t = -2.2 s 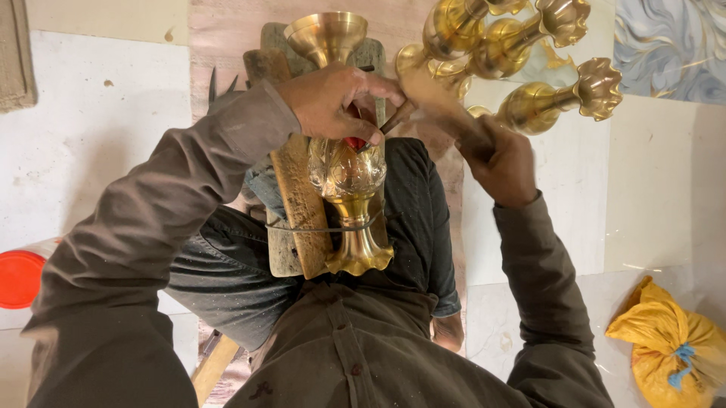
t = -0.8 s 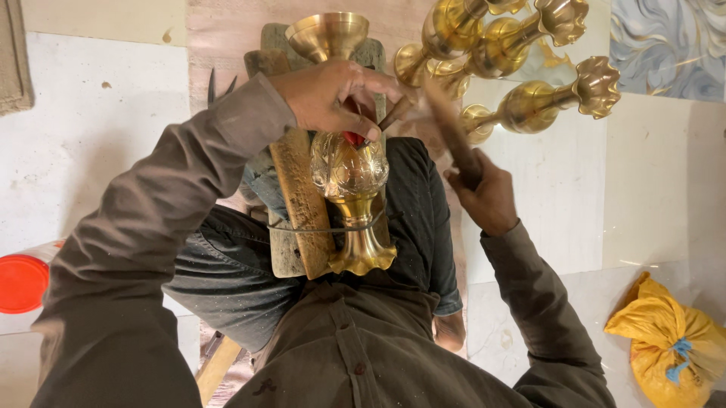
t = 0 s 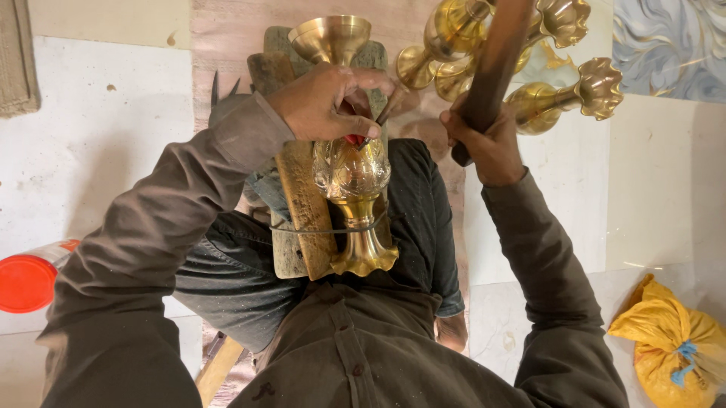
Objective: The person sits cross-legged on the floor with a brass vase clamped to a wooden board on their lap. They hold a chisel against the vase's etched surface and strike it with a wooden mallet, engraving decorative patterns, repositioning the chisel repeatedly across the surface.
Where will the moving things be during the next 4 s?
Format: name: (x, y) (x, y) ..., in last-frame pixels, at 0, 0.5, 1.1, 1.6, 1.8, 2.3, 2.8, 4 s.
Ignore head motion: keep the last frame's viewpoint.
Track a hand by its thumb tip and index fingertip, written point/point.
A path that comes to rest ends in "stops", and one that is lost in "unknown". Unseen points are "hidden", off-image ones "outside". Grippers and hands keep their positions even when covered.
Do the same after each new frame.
wooden mallet: (493, 70) (501, 72) (437, 95) (444, 95) (443, 103) (448, 103) (437, 124) (435, 162)
small metal chisel: (385, 116) (385, 117) (387, 116) (389, 116) (389, 116) (390, 116) (378, 91) (305, 136)
left hand: (376, 134)/(391, 88) (377, 134)/(395, 88) (374, 135)/(395, 91) (378, 139)/(402, 92) (377, 135)/(401, 93) (377, 136)/(404, 93) (368, 109)/(389, 75) (321, 146)/(310, 126)
right hand: (449, 116)/(456, 116) (449, 116)/(458, 119) (449, 128)/(464, 124) (452, 128)/(470, 122) (454, 130)/(469, 124) (461, 131)/(475, 127) (442, 169)/(458, 156) (429, 214)/(451, 182)

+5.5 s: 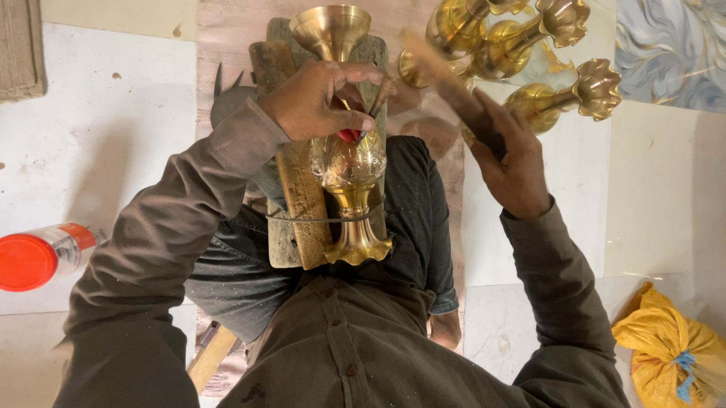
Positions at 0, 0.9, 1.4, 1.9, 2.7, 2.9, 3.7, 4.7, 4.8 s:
wooden mallet: (456, 95) (480, 68) (437, 78) (468, 62) (431, 68) (427, 70) (462, 57) (412, 68) (423, 57)
small metal chisel: (377, 107) (375, 107) (374, 104) (373, 105) (371, 102) (371, 102) (369, 100) stops
left hand: (372, 124)/(391, 77) (370, 126)/(384, 78) (368, 123)/(383, 77) (369, 126)/(379, 78) (368, 122)/(373, 75) (368, 125)/(378, 78) (368, 118)/(373, 72) (366, 124)/(365, 78) (364, 116)/(362, 68)
right hand: (477, 145)/(482, 96) (472, 124)/(491, 69) (464, 124)/(465, 74) (464, 115)/(478, 61) (463, 114)/(457, 60) (468, 111)/(458, 60) (458, 102)/(472, 39) (469, 103)/(447, 52) (469, 99)/(453, 40)

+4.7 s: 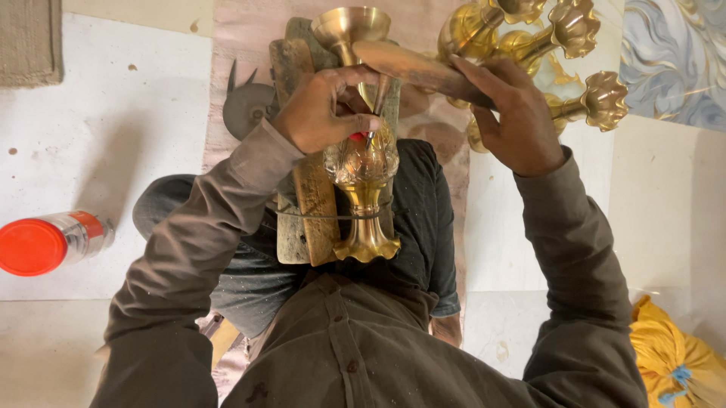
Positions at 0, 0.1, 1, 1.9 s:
wooden mallet: (424, 73) (436, 63) (428, 49) (459, 37)
right hand: (479, 110)/(460, 59) (479, 105)/(466, 47) (472, 93)/(461, 37) (476, 90)/(481, 29)

